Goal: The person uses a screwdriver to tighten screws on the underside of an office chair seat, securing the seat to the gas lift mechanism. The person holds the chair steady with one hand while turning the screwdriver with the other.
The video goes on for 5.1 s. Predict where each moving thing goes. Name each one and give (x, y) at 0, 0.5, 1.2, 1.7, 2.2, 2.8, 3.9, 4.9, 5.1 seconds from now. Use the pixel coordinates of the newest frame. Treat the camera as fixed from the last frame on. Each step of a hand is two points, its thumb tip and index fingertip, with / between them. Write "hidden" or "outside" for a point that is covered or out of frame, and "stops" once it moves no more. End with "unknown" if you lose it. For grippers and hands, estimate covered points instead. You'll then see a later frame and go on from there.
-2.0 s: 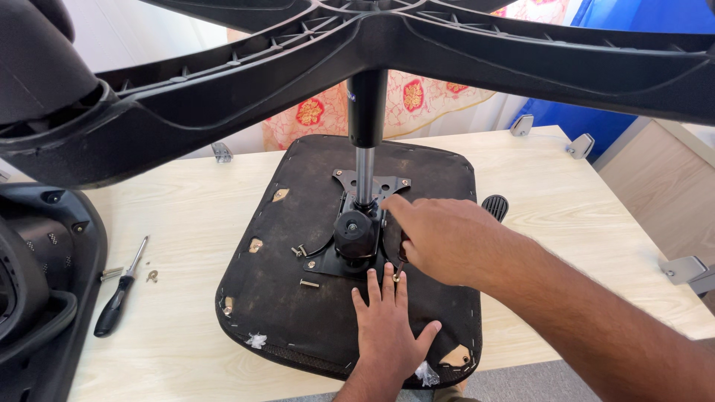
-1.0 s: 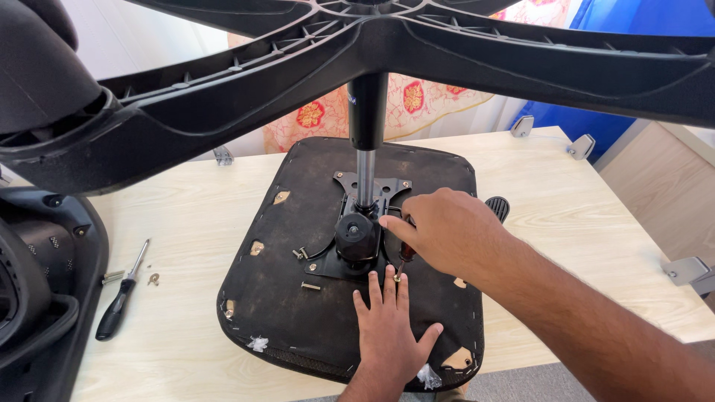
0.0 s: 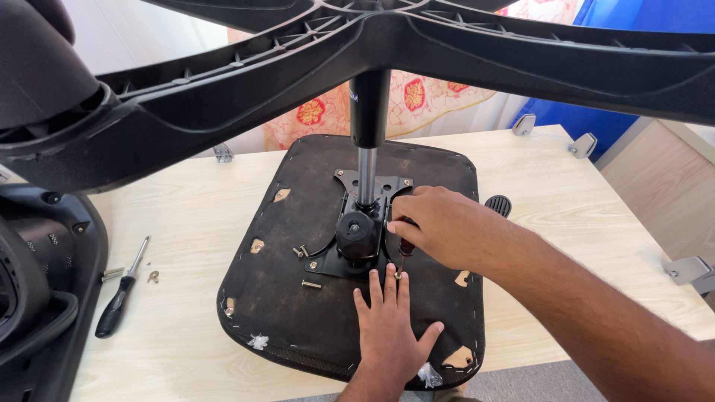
right hand: (390, 227)/(405, 233) (395, 229)/(403, 230) (404, 230)/(433, 235) (417, 246)/(396, 225) (414, 234)/(400, 210) (438, 254)/(402, 232) (417, 264)/(421, 250) (418, 257)/(421, 244) (420, 256)/(421, 242)

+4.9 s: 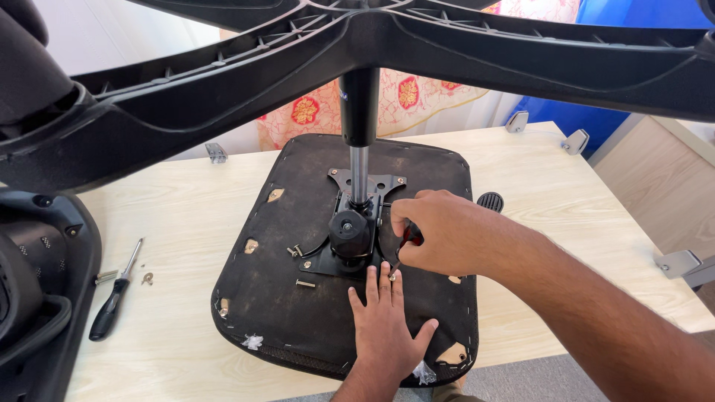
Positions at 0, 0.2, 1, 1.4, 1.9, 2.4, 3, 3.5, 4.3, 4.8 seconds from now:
right hand: (410, 255)/(413, 241) (411, 254)/(412, 239) (395, 251)/(397, 228) (409, 253)/(405, 232) (395, 240)/(389, 218) (399, 232)/(400, 222) (404, 228)/(395, 208) (402, 228)/(410, 213) (403, 228)/(420, 231) (397, 210)/(431, 233)

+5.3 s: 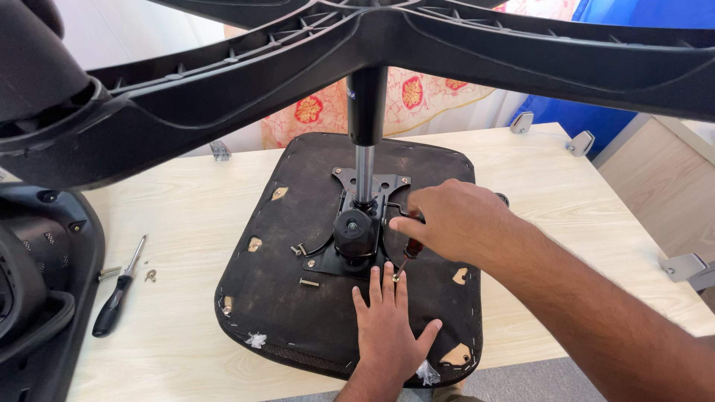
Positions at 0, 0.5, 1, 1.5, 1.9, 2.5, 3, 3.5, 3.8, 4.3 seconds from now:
right hand: (403, 231)/(422, 226) (404, 233)/(412, 215) (402, 248)/(400, 221) (417, 255)/(401, 235) (419, 251)/(411, 222) (417, 228)/(436, 235) (400, 231)/(422, 237) (405, 241)/(413, 226) (414, 252)/(393, 222) (417, 236)/(418, 217)

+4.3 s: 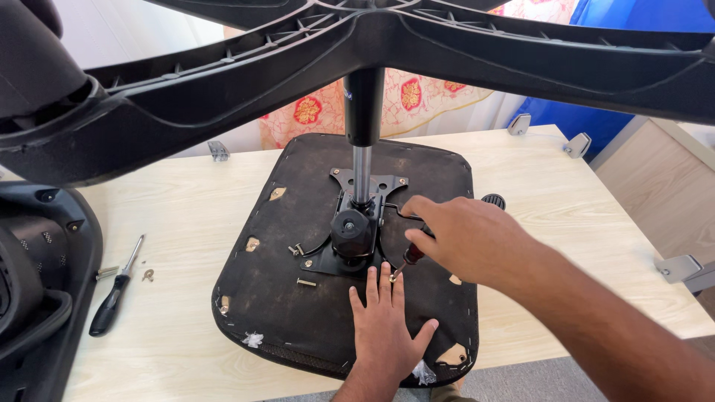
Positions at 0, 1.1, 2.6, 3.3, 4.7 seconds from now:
right hand: (414, 237)/(415, 218) (418, 252)/(414, 220) (395, 247)/(407, 239) (395, 246)/(399, 217) (404, 256)/(394, 232)

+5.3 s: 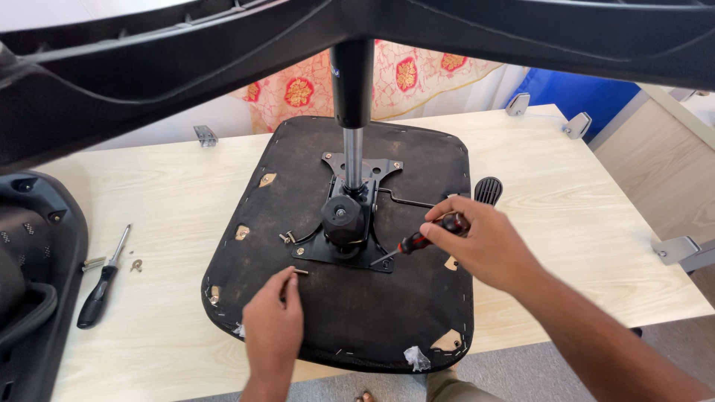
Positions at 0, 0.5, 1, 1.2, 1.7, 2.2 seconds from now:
red and black screwdriver: (420, 239) (424, 246) (436, 244) (453, 270) (448, 271) (464, 271)
silver screw: (331, 247) (284, 232) stops
long silver screw: (301, 271) (301, 271) (301, 271) (301, 271) (281, 239) (283, 238)
left hand: (292, 279)/(291, 269) (278, 270)/(260, 255) (269, 264)/(253, 252) (303, 271)/(280, 230) (275, 240)/(275, 232) (266, 269)/(251, 253)
right hand: (425, 229)/(432, 228) (432, 236)/(440, 225) (457, 209)/(449, 221) (463, 205)/(454, 227) (454, 210)/(447, 234) (470, 214)/(461, 235)

